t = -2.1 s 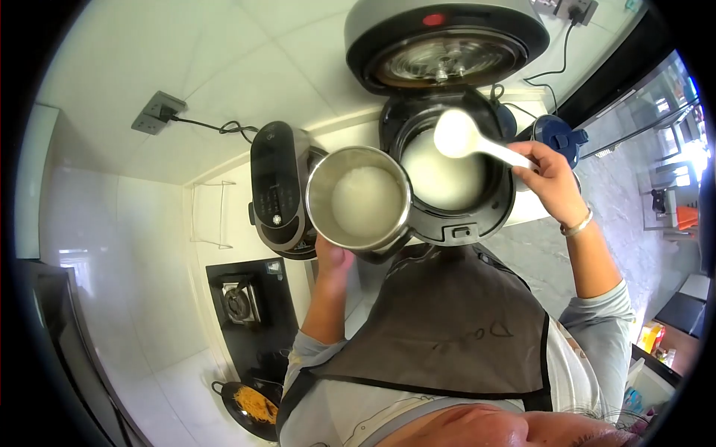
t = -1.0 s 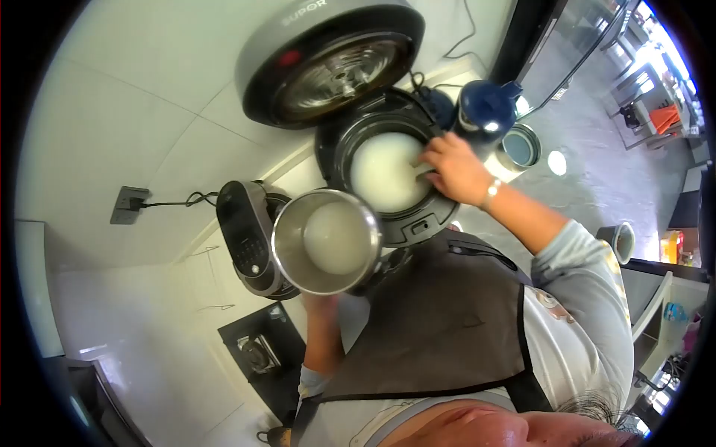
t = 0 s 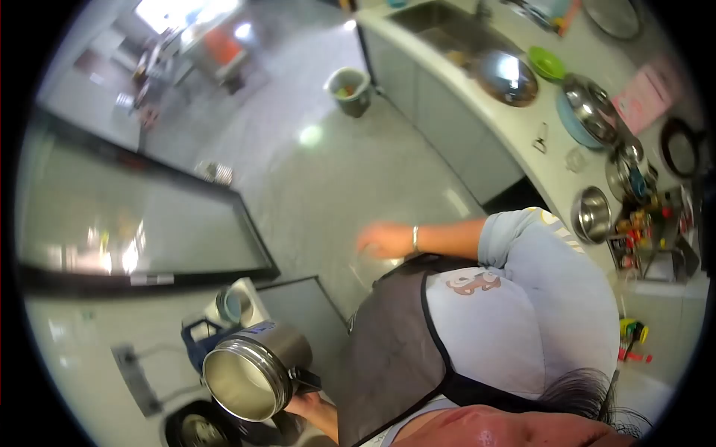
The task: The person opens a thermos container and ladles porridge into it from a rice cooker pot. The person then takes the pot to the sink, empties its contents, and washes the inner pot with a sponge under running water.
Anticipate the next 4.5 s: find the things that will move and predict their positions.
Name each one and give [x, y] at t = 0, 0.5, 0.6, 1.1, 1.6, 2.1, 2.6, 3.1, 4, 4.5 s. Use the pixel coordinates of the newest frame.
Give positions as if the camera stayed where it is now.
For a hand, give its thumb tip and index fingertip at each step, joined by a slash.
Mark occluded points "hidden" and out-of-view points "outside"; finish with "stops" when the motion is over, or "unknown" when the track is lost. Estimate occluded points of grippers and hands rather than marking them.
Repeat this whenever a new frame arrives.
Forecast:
steel thermos container with black handle: [255, 371] [405, 132] [447, 105] [509, 70] [567, 113] [619, 159] [620, 150] [616, 148] [597, 174] [599, 170]
steel thermos insert cup: hidden hidden [650, 175] [650, 175] [650, 175] [652, 174] [663, 172] [628, 166] [594, 179] [597, 173]
stainless steel bowl: [591, 215] [591, 215] [591, 215] [591, 215] [618, 196] [625, 194] stops
left hand: [275, 381]/[269, 374] [361, 166]/[364, 161] [398, 132]/[400, 130] [460, 79]/[461, 82] [513, 119]/[516, 120] [568, 161]/[570, 161] [570, 157]/[571, 153] [572, 151]/[568, 153] [560, 174]/[554, 178] [561, 171]/[555, 183]
right hand: [375, 253]/[363, 251] [557, 189]/[557, 187] [568, 205]/[569, 203] [583, 216]/[578, 213] [610, 192]/[612, 192] [646, 175]/[661, 175] [656, 178]/[670, 175] [637, 176]/[636, 168] [604, 186]/[600, 187] [615, 177]/[608, 181]

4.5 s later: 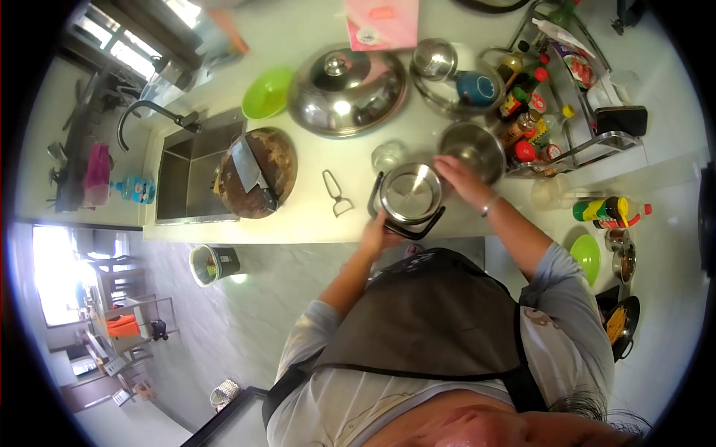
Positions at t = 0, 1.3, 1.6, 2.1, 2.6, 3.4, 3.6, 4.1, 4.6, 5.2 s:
stainless steel bowl: [472, 152] [295, 332] [238, 338] [137, 244] [188, 193] [195, 193] stops
left hand: [381, 211]/[391, 218] [319, 385]/[325, 378] [332, 420]/[336, 414] [277, 372]/[283, 367] [250, 349]/[260, 346] [339, 408]/[343, 402] outside outside outside outside
right hand: [438, 165]/[437, 164] [324, 327]/[324, 329] [263, 336]/[266, 337] [154, 242]/[157, 245] [197, 188]/[201, 187] [166, 248]/[165, 244] [207, 381]/[206, 381] outside outside outside

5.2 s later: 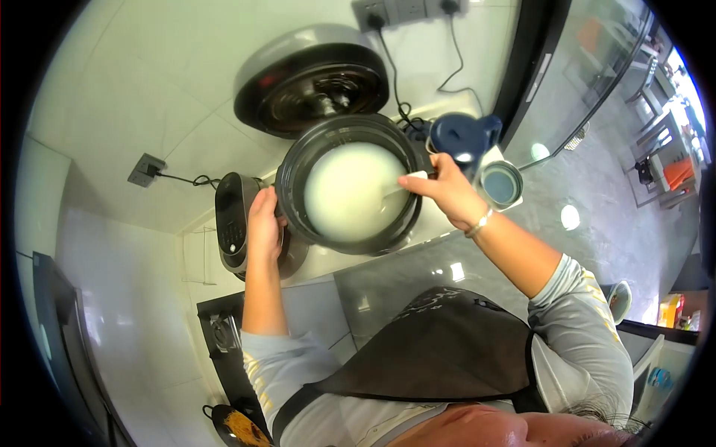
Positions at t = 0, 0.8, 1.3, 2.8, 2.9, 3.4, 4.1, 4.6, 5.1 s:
white plastic ladle: [405, 182] [620, 345] [631, 400] [646, 373] stops
black-lined rice cooker inner pot: [351, 186] [615, 327] [641, 378] [654, 357] stops
stainless steel bowl: [618, 394] [618, 394] [618, 394] [618, 394] [618, 394] [622, 397] [632, 404] [612, 392] [613, 402]
left hand: [269, 188]/[283, 188] [605, 293]/[602, 298] [658, 346]/[655, 349] [672, 341]/[671, 342] stops
right hand: [402, 179]/[420, 165] [624, 353]/[624, 347] [634, 405]/[629, 406] [639, 399]/[634, 397] [620, 402]/[613, 402] [614, 402]/[611, 406] [623, 415]/[623, 417] [608, 399]/[605, 398] [607, 413]/[605, 416]

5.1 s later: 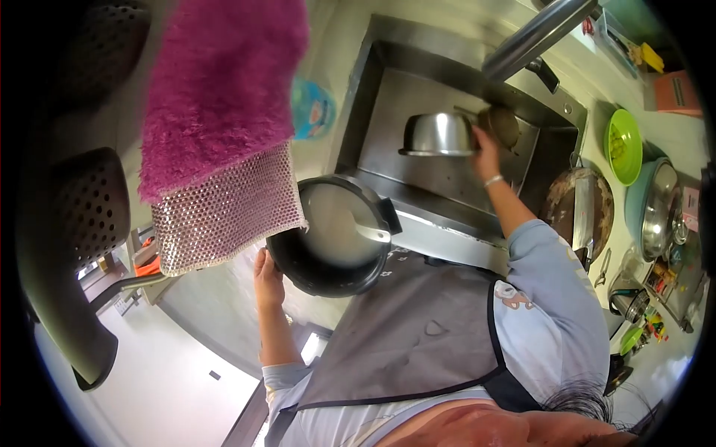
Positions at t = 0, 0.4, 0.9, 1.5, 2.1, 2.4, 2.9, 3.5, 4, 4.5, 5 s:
white plastic ladle: [370, 232] [369, 229] [354, 252] [339, 243] [342, 250] [341, 237] [372, 191] [462, 140] [436, 147] [406, 147] [510, 127]
black-lined rice cooker inner pot: [330, 236] [329, 236] [327, 236] [327, 236] [327, 236] [326, 235] [329, 235] [329, 233] [329, 233] [332, 239] [413, 191]
stainless steel bowl: [439, 135] [434, 139] [451, 122] stops
left hand: [268, 251]/[275, 250] [268, 250]/[276, 258] [265, 252]/[274, 261] [267, 252]/[277, 257] [268, 251]/[277, 255] [268, 250]/[276, 255] [267, 250]/[274, 255] [267, 249]/[275, 253] [267, 247]/[275, 252] [267, 243]/[274, 250] [332, 163]/[335, 172]
right hand: [468, 140]/[470, 126] [454, 153]/[453, 155] [374, 255]/[376, 243] [387, 255]/[379, 251] [406, 247]/[406, 248] [408, 236]/[410, 235] [416, 231]/[418, 235] [478, 167]/[475, 166] [434, 188]/[431, 194] [400, 201]/[403, 199] [495, 182]/[500, 181]

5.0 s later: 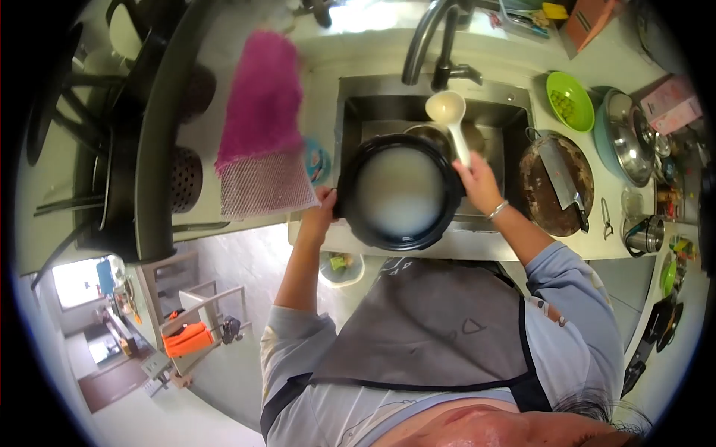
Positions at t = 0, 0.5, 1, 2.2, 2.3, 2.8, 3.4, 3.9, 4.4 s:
white plastic ladle: [451, 120] [468, 122] [471, 140] [466, 152] [466, 153] [463, 155] [462, 157] [461, 152] [467, 141]
black-lined rice cooker inner pot: [398, 192] [417, 176] [407, 170] [406, 172] [405, 174] [403, 175] [404, 173] [405, 169] [413, 163]
left hand: [334, 189]/[337, 196] [365, 157]/[364, 160] [365, 137]/[365, 140] [366, 140]/[367, 140] [366, 141]/[366, 140] [365, 140]/[365, 139] [367, 135]/[363, 133] [371, 130]/[367, 127] [375, 129]/[374, 127]
right hand: [456, 164]/[461, 163] [468, 156]/[471, 157] [459, 166]/[461, 170] [457, 172]/[458, 177] [456, 174]/[457, 179] [454, 177]/[454, 181] [453, 176]/[452, 182] [454, 174]/[455, 180] [460, 166]/[459, 167]

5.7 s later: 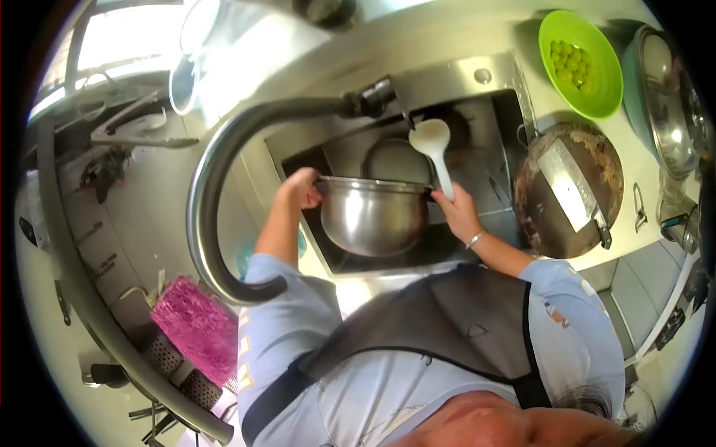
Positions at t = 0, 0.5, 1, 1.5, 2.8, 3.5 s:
white plastic ladle: [435, 151] [433, 166] [414, 188] [358, 232] [416, 187] [424, 187]
black-lined rice cooker inner pot: [374, 215] [374, 228] [365, 265] [344, 303] [340, 311] [341, 309]
left hand: [322, 180]/[320, 185] [314, 209]/[320, 213] [300, 267]/[309, 270] [301, 323]/[310, 318] [307, 336]/[314, 332] [307, 334]/[313, 329]
right hand: [434, 193]/[438, 195] [430, 219]/[433, 208] [429, 232]/[421, 230] [388, 267]/[384, 267] [419, 191]/[427, 197] [423, 178]/[422, 170]

